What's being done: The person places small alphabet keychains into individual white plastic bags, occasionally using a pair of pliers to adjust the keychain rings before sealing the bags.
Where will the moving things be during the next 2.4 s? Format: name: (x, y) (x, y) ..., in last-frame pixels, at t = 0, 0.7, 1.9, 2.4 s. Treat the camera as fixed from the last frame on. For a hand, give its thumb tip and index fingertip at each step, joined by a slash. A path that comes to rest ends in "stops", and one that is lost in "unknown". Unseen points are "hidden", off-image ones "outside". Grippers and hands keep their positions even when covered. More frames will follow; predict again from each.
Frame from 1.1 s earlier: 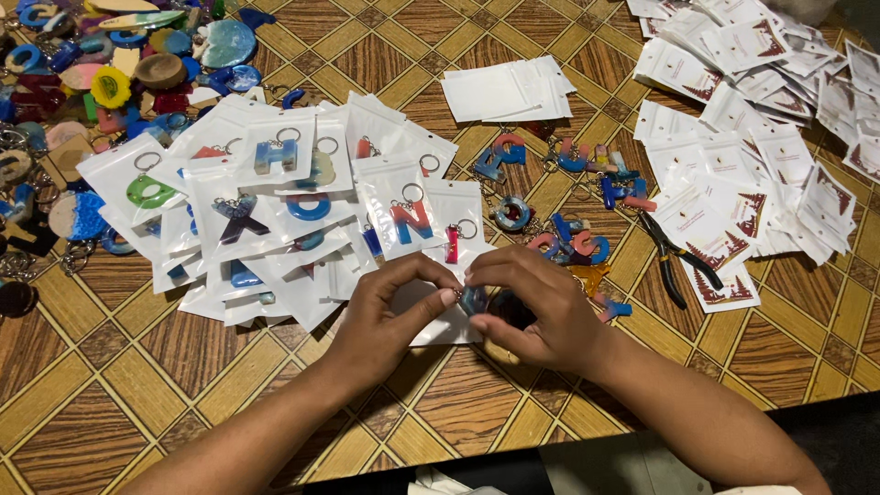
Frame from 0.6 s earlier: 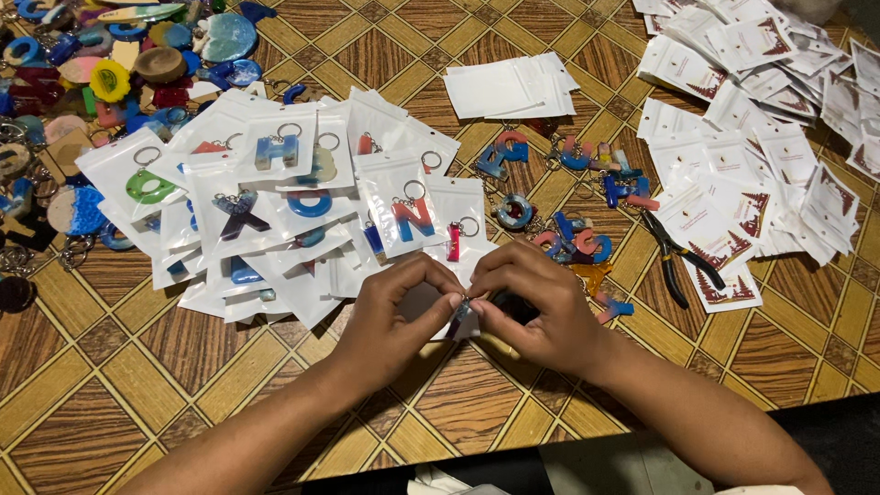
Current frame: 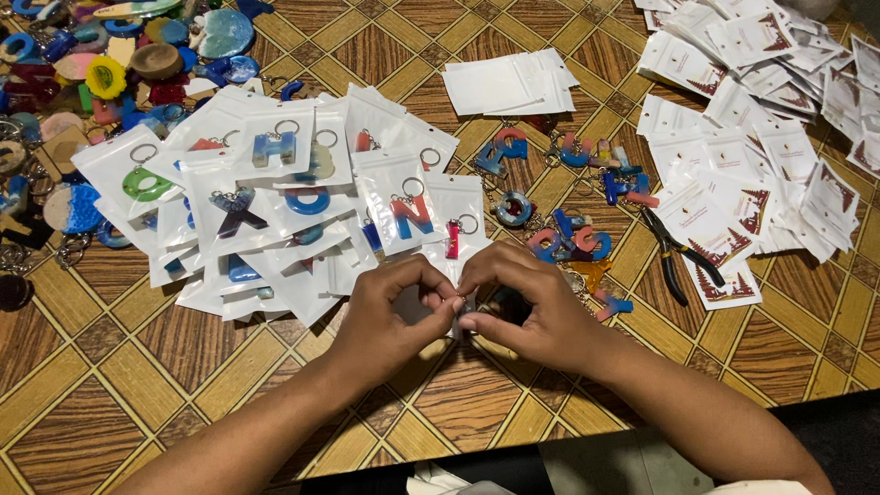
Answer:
blue resin letter keychain: (463, 308) (483, 297) (468, 297) (473, 316)
right hand: (461, 313)/(463, 295) (490, 293)/(471, 277) (467, 302)/(470, 294) (470, 303)/(479, 300)

